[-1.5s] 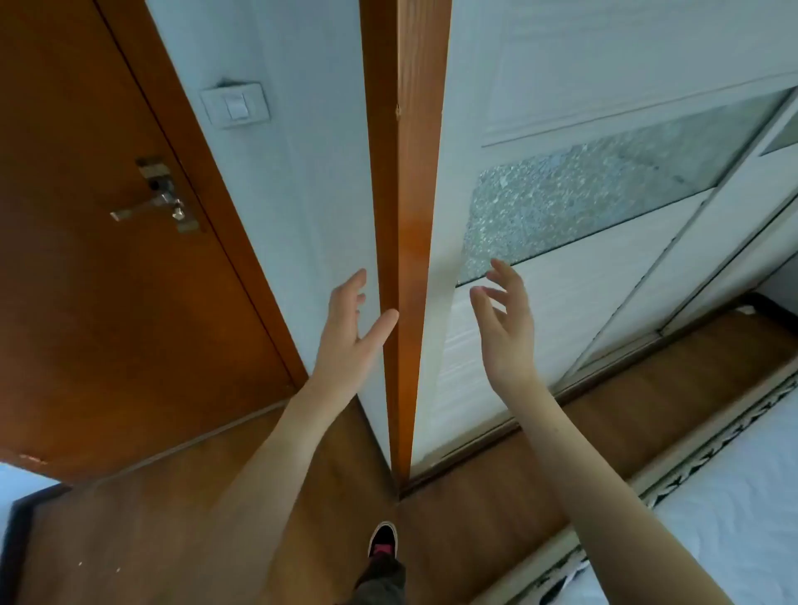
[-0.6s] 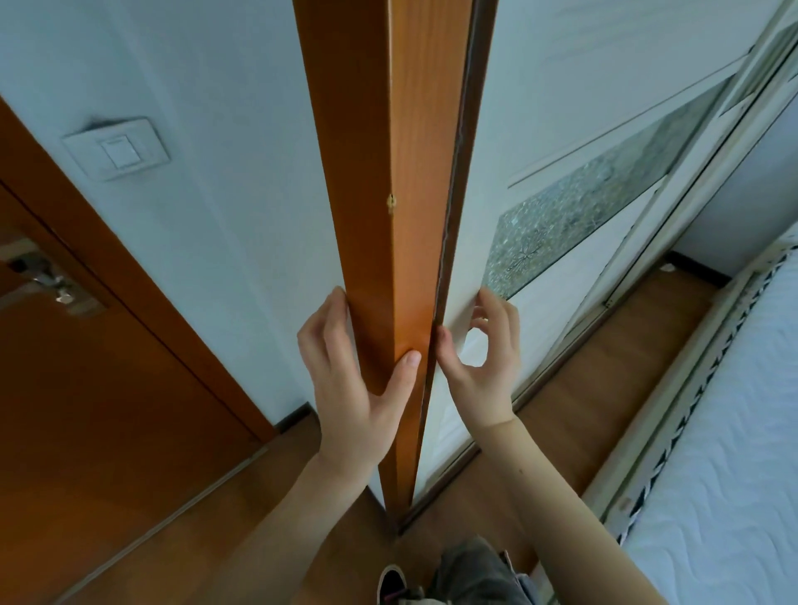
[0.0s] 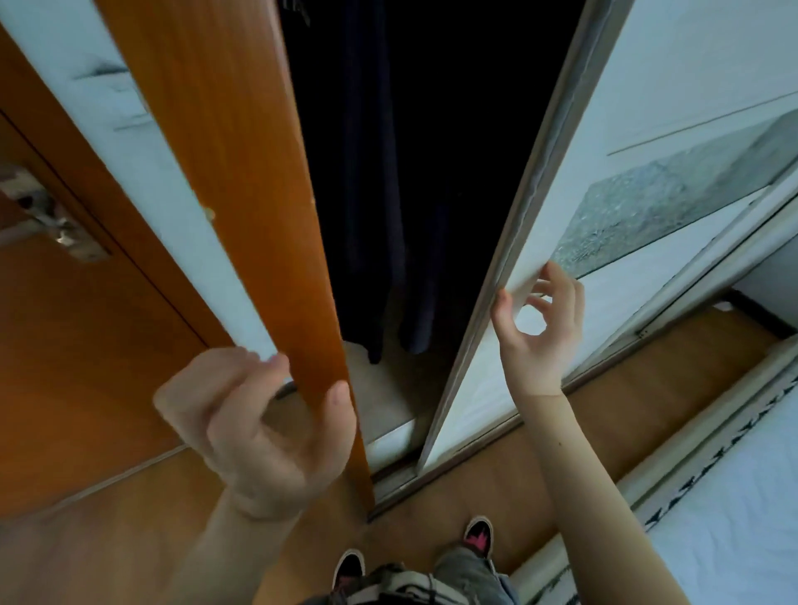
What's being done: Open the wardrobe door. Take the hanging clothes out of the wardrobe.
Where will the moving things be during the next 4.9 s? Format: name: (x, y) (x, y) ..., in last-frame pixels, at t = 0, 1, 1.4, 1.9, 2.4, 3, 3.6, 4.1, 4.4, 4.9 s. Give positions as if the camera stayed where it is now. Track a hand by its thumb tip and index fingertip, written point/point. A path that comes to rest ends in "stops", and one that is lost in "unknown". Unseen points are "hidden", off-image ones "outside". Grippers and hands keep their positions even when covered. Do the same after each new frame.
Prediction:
white sliding wardrobe door: (648, 231) (791, 165) outside outside outside hidden hidden hidden hidden (745, 222)
black Li-Ning T-shirt on blue hanger: hidden (403, 210) (403, 210) (403, 210) (403, 210) (403, 210) (348, 65) (395, 70) (398, 258) (410, 446)
navy shorts on purple hanger: hidden (462, 254) (462, 254) (462, 254) (462, 254) (462, 254) (449, 57) (478, 83) (503, 224) (527, 425)
left hand: (335, 369)/(294, 352) (619, 251)/(624, 255) (677, 221)/(677, 226) (698, 215)/(710, 214) (711, 198)/(701, 200) outside outside outside outside (468, 290)/(475, 318)
right hand: (503, 288)/(539, 268) (669, 212)/(680, 201) (716, 192)/(729, 177) (747, 179)/(760, 166) (771, 165)/(791, 151) outside outside outside outside (565, 321)/(553, 332)

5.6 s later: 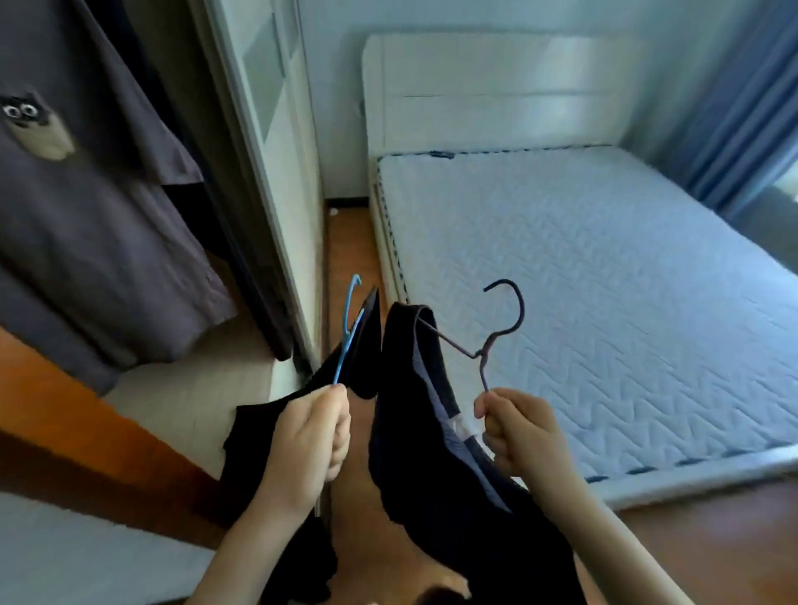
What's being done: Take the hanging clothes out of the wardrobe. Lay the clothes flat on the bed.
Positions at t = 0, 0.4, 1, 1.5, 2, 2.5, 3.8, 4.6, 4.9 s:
black Li-Ning T-shirt on blue hanger: (262, 480) (510, 545) outside outside outside outside hidden hidden outside
navy shorts on purple hanger: (468, 511) outside outside outside outside outside hidden hidden hidden
left hand: (342, 393)/(327, 429) (635, 592)/outside outside outside outside outside unknown
right hand: (484, 409)/(486, 422) outside outside outside outside outside unknown

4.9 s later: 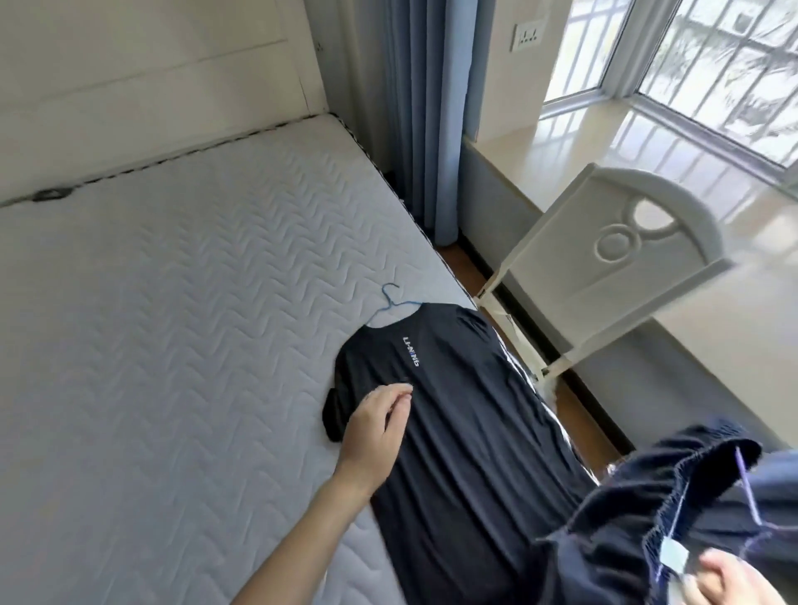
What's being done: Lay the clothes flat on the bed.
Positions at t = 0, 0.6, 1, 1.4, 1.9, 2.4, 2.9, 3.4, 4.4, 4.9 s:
navy shorts on purple hanger: hidden outside outside outside outside (284, 571) (289, 492) (298, 480) outside outside

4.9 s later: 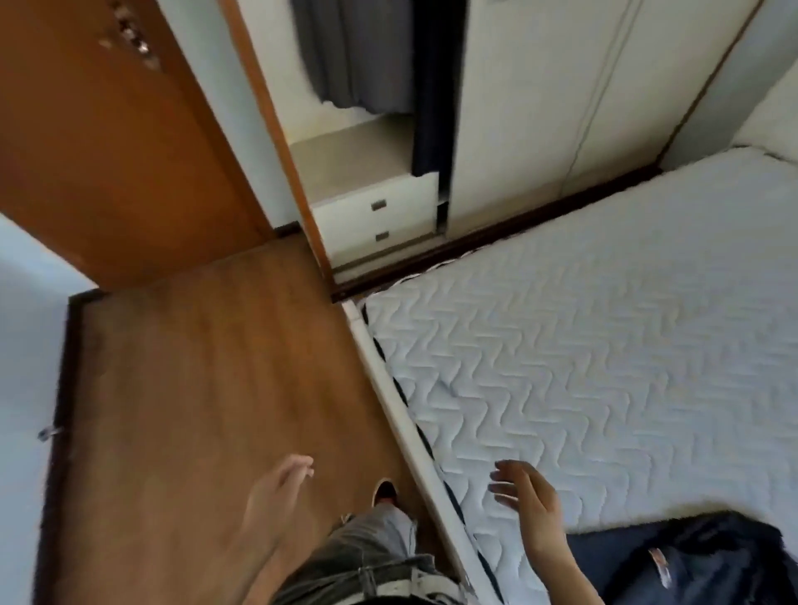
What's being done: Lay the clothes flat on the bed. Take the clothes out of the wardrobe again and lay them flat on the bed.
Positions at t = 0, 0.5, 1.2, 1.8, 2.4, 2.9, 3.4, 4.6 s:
mauve cat T-shirt on blue hanger: (355, 50) (355, 50) (355, 50) (355, 50) (355, 50) (355, 50) outside outside
black drawstring pants on purple hanger: (434, 81) (434, 81) (434, 81) (434, 81) (434, 81) (434, 81) outside outside
left hand: (313, 462)/(324, 463) (125, 461)/(140, 459) (174, 233)/(183, 231) (250, 153)/(256, 158) (357, 104)/(362, 104) outside outside outside
right hand: (513, 473)/(493, 475) (316, 349)/(307, 359) (304, 217)/(296, 223) (330, 156)/(321, 157) (423, 128)/(416, 130) outside outside outside

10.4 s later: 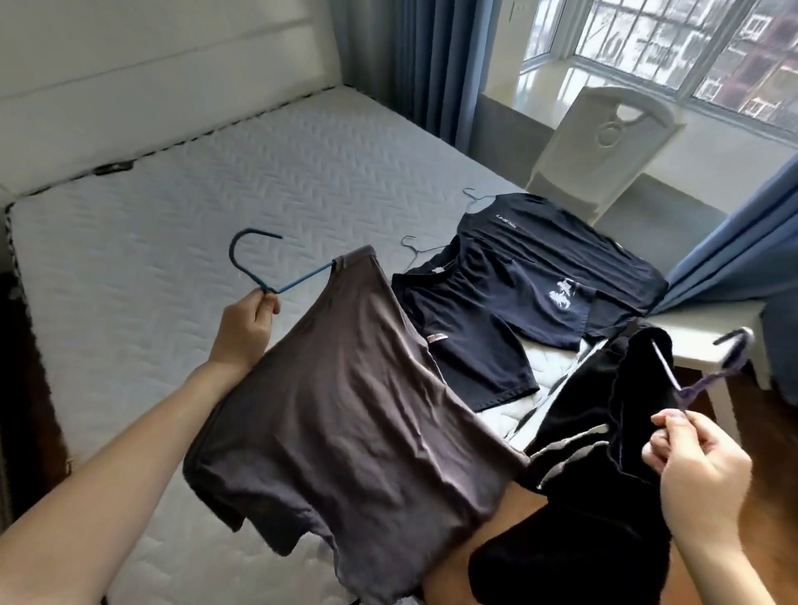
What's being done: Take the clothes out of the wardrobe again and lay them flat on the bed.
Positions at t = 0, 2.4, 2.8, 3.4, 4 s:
mauve cat T-shirt on blue hanger: (355, 430) (361, 406) stops
black drawstring pants on purple hanger: (598, 499) outside outside hidden outside
left hand: (267, 300)/(274, 317) outside unknown
right hand: (671, 413)/(651, 429) outside outside unknown

